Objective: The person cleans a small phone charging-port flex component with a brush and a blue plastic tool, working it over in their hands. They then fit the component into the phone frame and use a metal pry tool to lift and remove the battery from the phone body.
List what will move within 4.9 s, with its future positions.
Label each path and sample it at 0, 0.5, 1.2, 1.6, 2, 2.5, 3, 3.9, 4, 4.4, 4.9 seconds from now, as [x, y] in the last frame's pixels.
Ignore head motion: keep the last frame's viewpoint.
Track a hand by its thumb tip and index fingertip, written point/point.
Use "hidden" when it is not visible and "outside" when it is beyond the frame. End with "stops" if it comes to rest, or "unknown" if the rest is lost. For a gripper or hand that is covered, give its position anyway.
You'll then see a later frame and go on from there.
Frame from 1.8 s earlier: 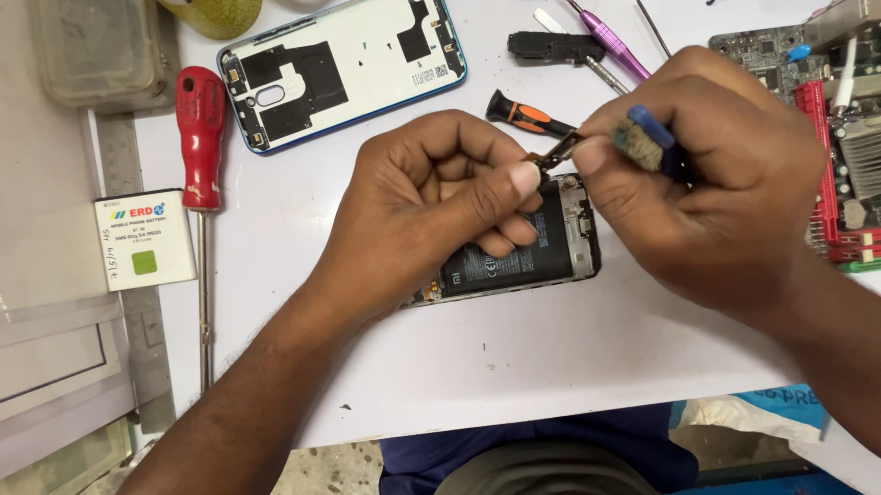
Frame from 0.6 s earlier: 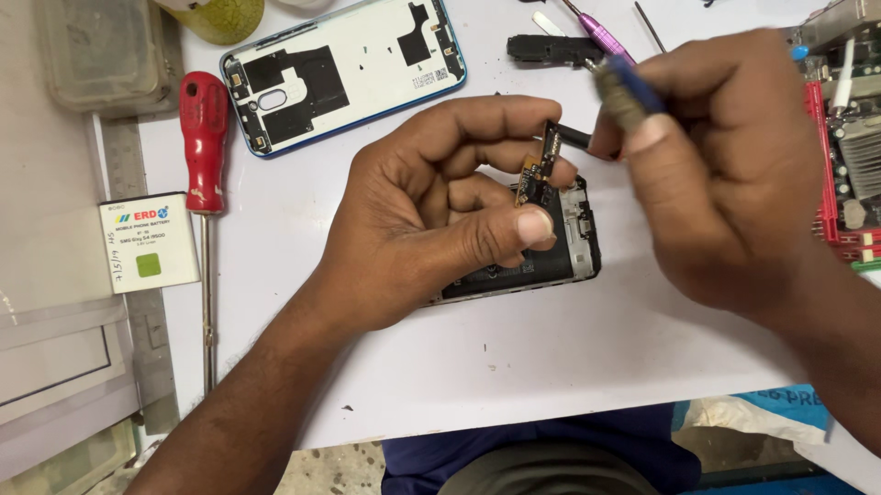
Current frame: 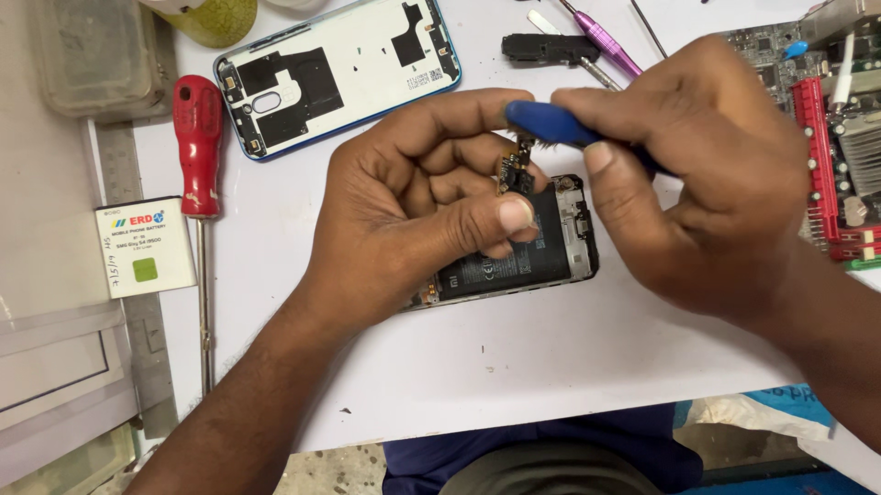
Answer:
blue-handled cleaning brush: [564, 127] [547, 161] [550, 149] [563, 125] [561, 131] [552, 165] [541, 171] [542, 189] [544, 175] [557, 138] [564, 124]
small charging-port circuit board: [518, 165] [503, 150] [502, 146] [514, 146] [513, 153] [510, 145] [503, 144] [505, 146] [507, 147] [510, 169] [510, 165]
left hand: [515, 204]/[515, 122] [504, 196]/[498, 115] [503, 192]/[498, 87] [471, 182]/[498, 91] [481, 186]/[498, 91] [492, 196]/[495, 99] [489, 191]/[492, 90] [487, 199]/[489, 100] [487, 201]/[493, 103] [486, 209]/[502, 118] [485, 204]/[507, 108]
right hand: [601, 138]/[584, 101] [583, 178]/[564, 135] [585, 162]/[560, 127] [594, 132]/[568, 102] [590, 139]/[570, 109] [581, 172]/[565, 134] [582, 176]/[562, 139] [596, 184]/[572, 154] [593, 177]/[566, 148] [598, 137]/[590, 115] [605, 129]/[604, 106]

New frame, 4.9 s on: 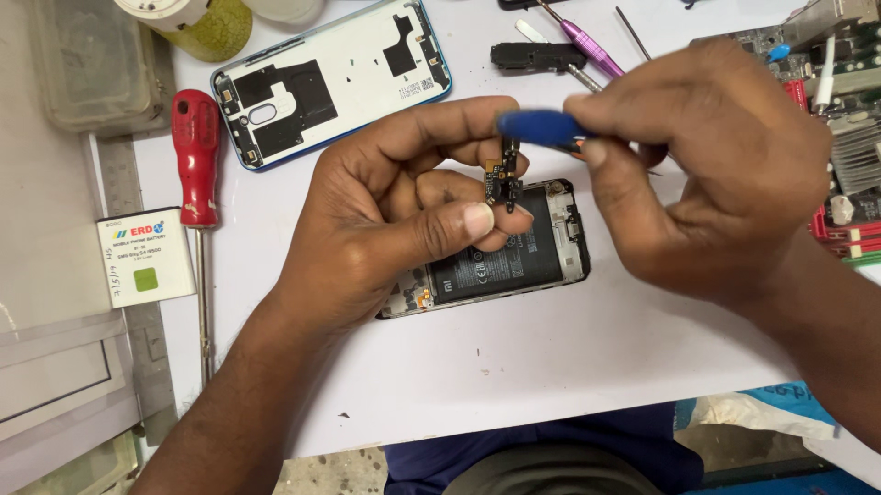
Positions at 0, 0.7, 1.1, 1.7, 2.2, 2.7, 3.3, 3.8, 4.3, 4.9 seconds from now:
blue-handled cleaning brush: [555, 129] [531, 164] [539, 143] [554, 117] [527, 166] [528, 171] [527, 184] [530, 158] [548, 125] [530, 193]
small charging-port circuit board: [502, 170] [504, 165] [503, 176] [503, 168] [501, 152] [503, 151] [499, 152] [506, 174] [511, 182] [505, 164]
left hand: [479, 208]/[499, 114] [480, 206]/[498, 113] [480, 210]/[501, 118] [480, 196]/[496, 108] [482, 195]/[496, 100] [481, 197]/[494, 100] [483, 195]/[492, 96] [484, 207]/[498, 113] [486, 218]/[507, 134] [484, 209]/[500, 117]
right hand: [595, 133]/[592, 111] [569, 160]/[557, 141] [570, 134]/[569, 124] [595, 123]/[592, 106] [561, 165]/[557, 146] [566, 169]/[560, 149] [563, 183]/[557, 158] [568, 156]/[564, 141] [578, 124]/[589, 111] [563, 185]/[562, 161]

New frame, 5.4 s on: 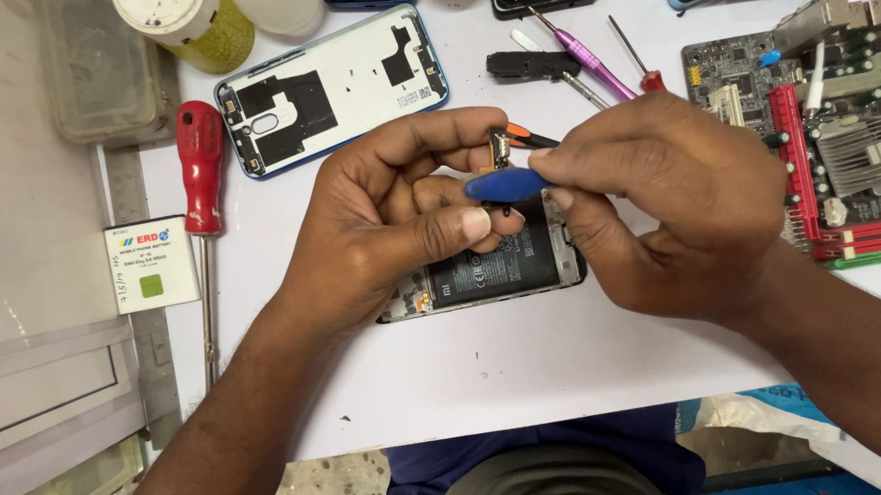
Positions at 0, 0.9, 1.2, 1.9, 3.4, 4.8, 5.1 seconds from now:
blue-handled cleaning brush: [522, 183] [554, 89] [629, 90] [649, 104] stops
small charging-port circuit board: [497, 165] [489, 167] [466, 160] [482, 149] [537, 176] [557, 197] [557, 196]
left hand: [477, 211]/[493, 121] [468, 209]/[479, 123] [452, 194]/[461, 117] [471, 182]/[479, 117] [507, 188]/[529, 178] [513, 237]/[530, 176] [523, 228]/[528, 179]
right hand: [560, 182]/[551, 158] [604, 105]/[593, 92] [598, 90]/[590, 71] [555, 153]/[536, 86] [557, 187]/[556, 163] [585, 210]/[586, 161] [589, 218]/[593, 169]

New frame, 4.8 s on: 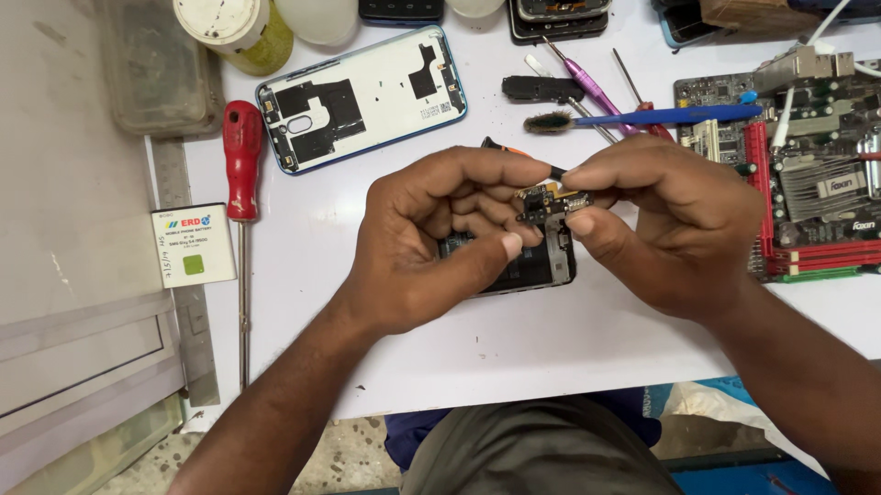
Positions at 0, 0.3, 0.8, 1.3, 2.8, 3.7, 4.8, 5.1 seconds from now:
small charging-port circuit board: [553, 205] [553, 204] [562, 212] [563, 212] [561, 222] stops
left hand: [512, 238]/[531, 186] [522, 232]/[529, 187] [524, 229]/[544, 192] [526, 231]/[545, 198] [520, 226]/[537, 246] stops
right hand: [576, 218]/[581, 175] [580, 226]/[587, 182] [581, 225]/[591, 189] [582, 227]/[591, 192] [586, 224]/[589, 197] stops

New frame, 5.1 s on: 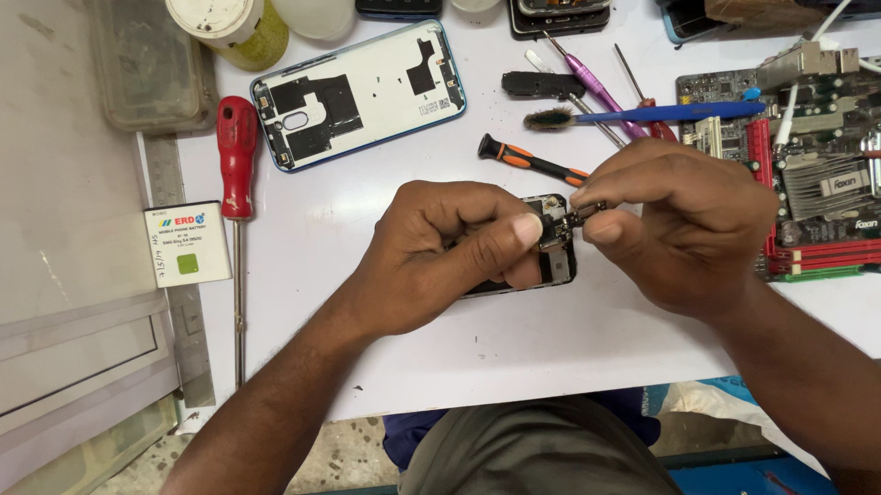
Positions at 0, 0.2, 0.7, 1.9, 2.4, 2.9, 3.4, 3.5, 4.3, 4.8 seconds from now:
small charging-port circuit board: [566, 223] [570, 220] [553, 202] [552, 207] [552, 206] [556, 211] [553, 214] [553, 214] [551, 211] [558, 217]
left hand: [522, 227]/[539, 249] [532, 235]/[547, 239] [528, 233]/[537, 181] [521, 236]/[532, 189] [523, 235]/[530, 187] [532, 254]/[530, 209] [532, 249]/[541, 203] [534, 250]/[543, 202] [536, 254]/[538, 203] [527, 238]/[539, 203]
right hand: [590, 225]/[592, 198] [595, 225]/[596, 193] [581, 219]/[586, 177] [584, 219]/[585, 178] [584, 219]/[586, 175] [593, 210]/[582, 167] [582, 212]/[572, 168] [585, 211]/[579, 164] [553, 254]/[573, 154] [558, 252]/[576, 156]

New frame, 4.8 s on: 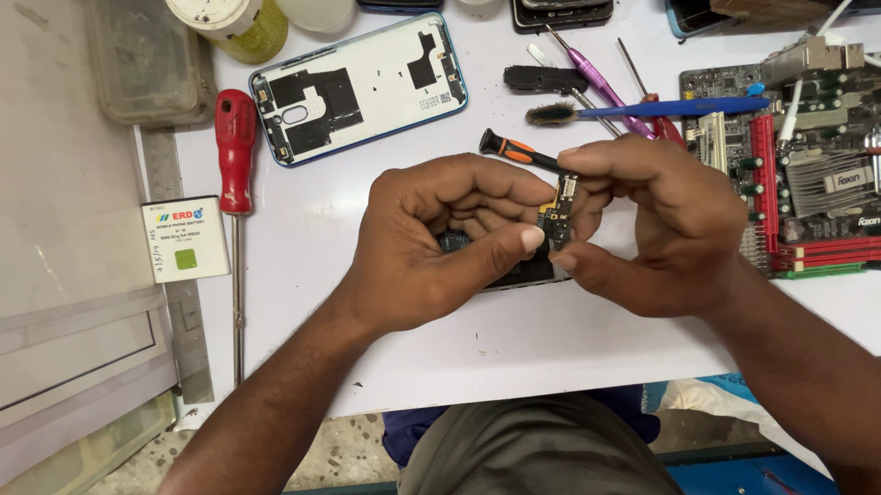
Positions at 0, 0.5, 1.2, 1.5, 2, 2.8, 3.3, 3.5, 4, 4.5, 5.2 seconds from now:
left hand: [528, 235]/[540, 199] [525, 235]/[546, 207] [516, 226]/[546, 207] [516, 227]/[547, 208] [531, 245]/[537, 215] [508, 225]/[514, 204] [517, 230]/[519, 208] [515, 228]/[514, 207] [513, 224]/[512, 207] [523, 242]/[527, 195] [520, 234]/[529, 193]
right hand: [559, 249]/[578, 152] [546, 255]/[563, 169] [536, 271]/[559, 171] [535, 271]/[560, 170] [533, 270]/[560, 176] [536, 257]/[559, 166] [540, 255]/[562, 164] [537, 255]/[556, 163] [538, 262]/[561, 165] [541, 257]/[568, 156] [558, 216]/[571, 156]

